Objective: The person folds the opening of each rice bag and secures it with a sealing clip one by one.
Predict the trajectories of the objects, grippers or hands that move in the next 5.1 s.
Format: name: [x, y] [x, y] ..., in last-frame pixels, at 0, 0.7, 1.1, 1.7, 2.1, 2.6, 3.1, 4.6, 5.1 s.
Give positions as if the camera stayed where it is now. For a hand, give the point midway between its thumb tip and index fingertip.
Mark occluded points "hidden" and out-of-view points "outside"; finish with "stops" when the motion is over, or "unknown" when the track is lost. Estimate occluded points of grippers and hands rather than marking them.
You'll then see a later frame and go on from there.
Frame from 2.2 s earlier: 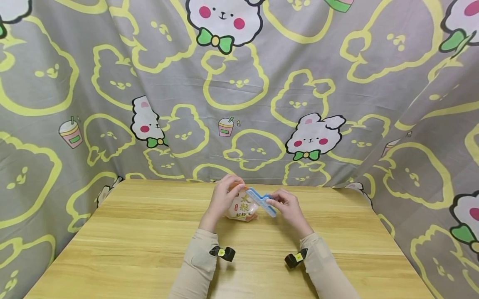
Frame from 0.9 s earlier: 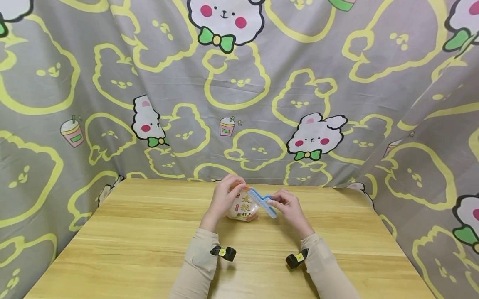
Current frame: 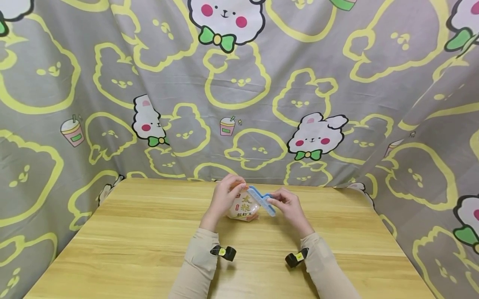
left hand: [246, 185] [246, 186] [246, 186] [246, 185] [245, 184] [241, 180] [236, 178] stops

